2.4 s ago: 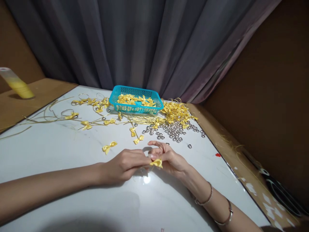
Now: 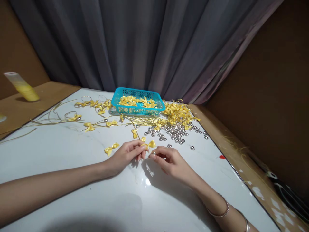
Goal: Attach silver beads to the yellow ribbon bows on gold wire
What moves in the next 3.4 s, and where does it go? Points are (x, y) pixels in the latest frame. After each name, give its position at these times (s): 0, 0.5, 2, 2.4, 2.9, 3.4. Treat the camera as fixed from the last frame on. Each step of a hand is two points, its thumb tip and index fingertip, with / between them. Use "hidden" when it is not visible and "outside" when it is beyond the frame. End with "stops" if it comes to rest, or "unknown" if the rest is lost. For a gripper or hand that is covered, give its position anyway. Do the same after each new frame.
left hand: (148, 146)/(144, 156) (148, 147)/(148, 156) (148, 145)/(148, 147) (150, 147)/(149, 151) (148, 145)/(148, 148) (148, 145)/(148, 148)
right hand: (151, 154)/(152, 163) (153, 154)/(152, 156) (154, 152)/(153, 155) (150, 154)/(154, 155) (152, 156)/(151, 160) (156, 147)/(158, 152)

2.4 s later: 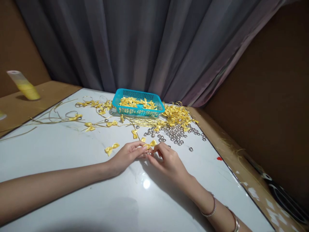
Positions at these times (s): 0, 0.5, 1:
right hand: (150, 155)/(154, 155) (152, 157)/(151, 161) (156, 147)/(158, 152)

